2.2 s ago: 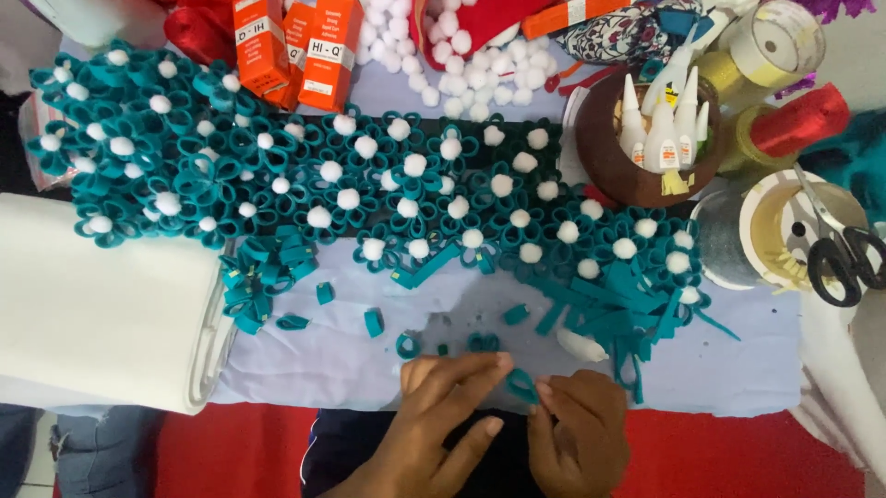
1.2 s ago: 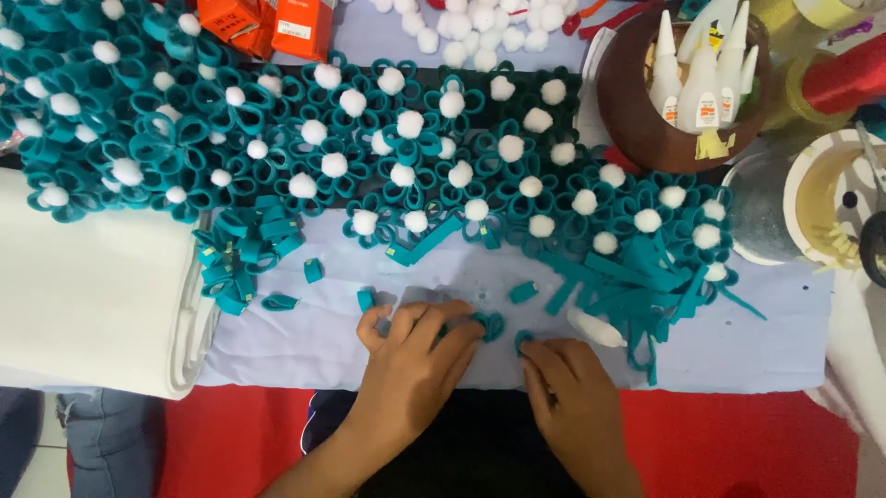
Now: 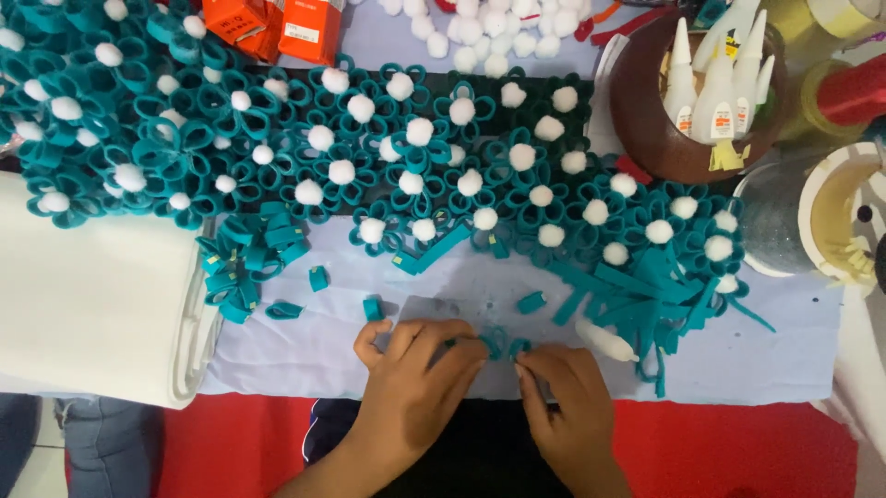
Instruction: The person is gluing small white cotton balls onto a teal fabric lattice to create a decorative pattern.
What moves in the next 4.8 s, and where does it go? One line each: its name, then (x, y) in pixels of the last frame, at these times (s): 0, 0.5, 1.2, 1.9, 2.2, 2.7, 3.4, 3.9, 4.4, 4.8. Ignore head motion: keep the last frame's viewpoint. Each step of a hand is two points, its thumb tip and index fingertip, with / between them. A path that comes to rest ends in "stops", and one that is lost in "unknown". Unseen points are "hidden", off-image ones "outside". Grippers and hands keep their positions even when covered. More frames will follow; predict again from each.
small white glue bottle: (606, 342) (606, 342) (606, 342) (606, 342) (606, 342) (606, 342) (604, 410) (613, 426) stops
partly assembled teal felt flower: (493, 343) (495, 338) (496, 340) (497, 340) (494, 340) (492, 339) (521, 372) (529, 384) stops
left hand: (475, 355)/(483, 358) (475, 350)/(486, 347) (484, 363)/(487, 335) (483, 360)/(492, 343) (476, 361)/(483, 351) (475, 353)/(481, 345) (505, 388)/(504, 375) (506, 395)/(509, 387) stops
right hand: (522, 371)/(520, 356) (515, 361)/(513, 350) (524, 367)/(521, 352) (518, 363)/(518, 353) (519, 378)/(528, 351) (576, 350)/(627, 329) (598, 425)/(600, 392) (626, 437)/(627, 407) (644, 436)/(634, 410) (636, 435)/(635, 413)

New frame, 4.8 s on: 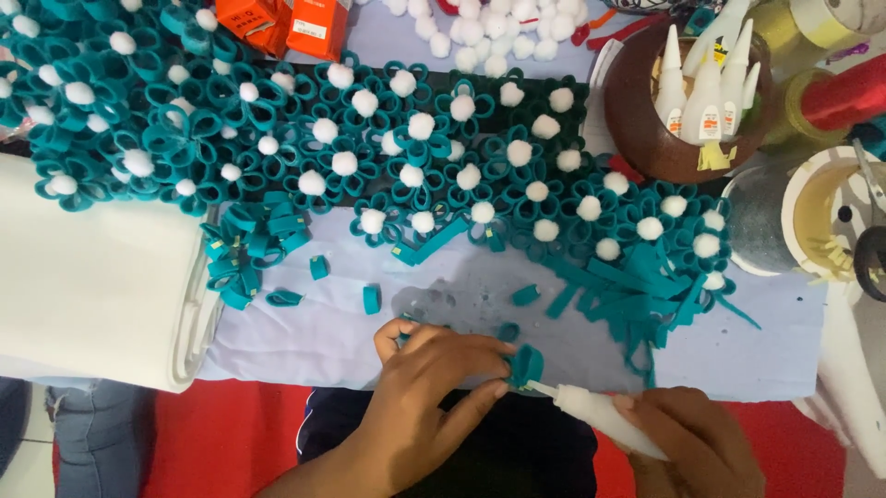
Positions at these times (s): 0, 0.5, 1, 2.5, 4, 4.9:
small white glue bottle: (602, 416) (600, 419) (603, 424) (629, 362) (590, 334) (590, 334)
single teal felt petal loop: (508, 332) (508, 332) (508, 332) (508, 332) (507, 335) (526, 385)
partly assembled teal felt flower: (525, 367) (522, 368) (520, 370) (493, 342) (482, 342) (505, 382)
left hand: (505, 382)/(505, 370) (503, 383)/(503, 368) (500, 386)/(500, 372) (475, 357)/(478, 349) (462, 358)/(466, 350) (481, 390)/(491, 384)
right hand: (624, 422)/(624, 399) (630, 429)/(622, 402) (631, 437)/(625, 403) (634, 378)/(628, 352) (510, 355)/(511, 340) (535, 406)/(529, 399)

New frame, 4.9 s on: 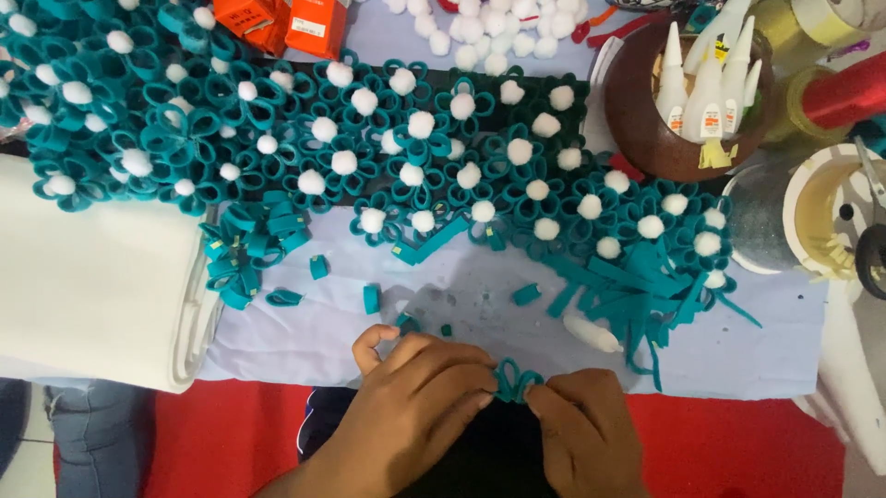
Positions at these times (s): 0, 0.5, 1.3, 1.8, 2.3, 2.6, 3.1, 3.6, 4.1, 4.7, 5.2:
single teal felt petal loop: (529, 383) (530, 386) (526, 383) (528, 389) (524, 371) (511, 354) (520, 350) (532, 356) (529, 356) (530, 359) (517, 339)
partly assembled teal felt flower: (508, 380) (511, 385) (508, 378) (505, 383) (503, 370) (495, 356) (508, 357) (513, 359) (506, 357) (504, 362) (498, 332)
left hand: (483, 389)/(494, 383) (490, 393)/(503, 386) (493, 388)/(501, 382) (487, 388)/(493, 387) (480, 380)/(485, 372) (472, 364)/(474, 345) (504, 380)/(506, 343) (492, 378)/(506, 343) (500, 374)/(504, 342) (499, 378)/(504, 350) (470, 360)/(483, 332)
right hand: (537, 404)/(531, 397) (536, 404)/(528, 398) (523, 402)/(522, 397) (527, 400)/(526, 364) (530, 372)/(519, 365) (508, 368)/(515, 347) (524, 380)/(524, 338) (523, 377)/(526, 351) (529, 381)/(531, 362) (531, 386)/(527, 370) (510, 362)/(509, 353)

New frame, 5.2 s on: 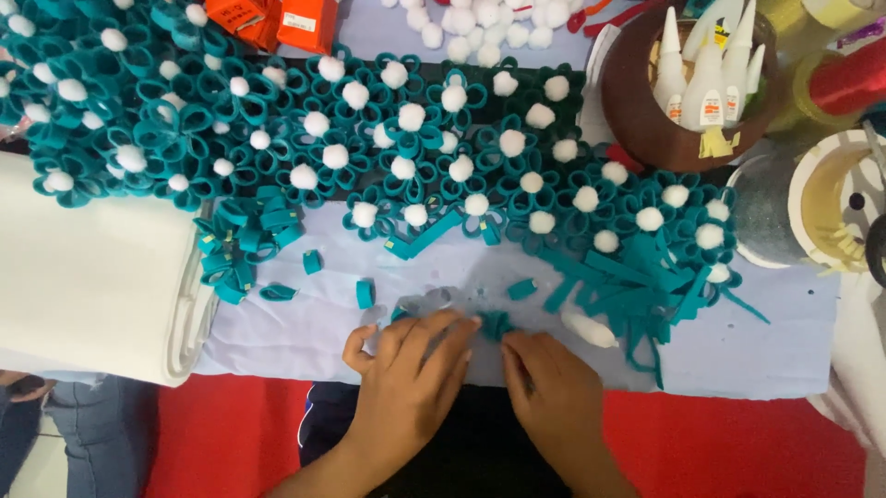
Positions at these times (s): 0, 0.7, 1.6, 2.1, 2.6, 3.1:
left hand: (461, 353)/(474, 324) (461, 363)/(485, 332) (471, 335)/(485, 306) (475, 335)/(484, 305) (477, 338)/(487, 311) (469, 344)/(480, 313)
right hand: (504, 355)/(503, 346) (543, 378)/(543, 378) (582, 330)/(607, 318) (572, 350)/(654, 320) (519, 356)/(531, 330) (503, 349)/(520, 318)

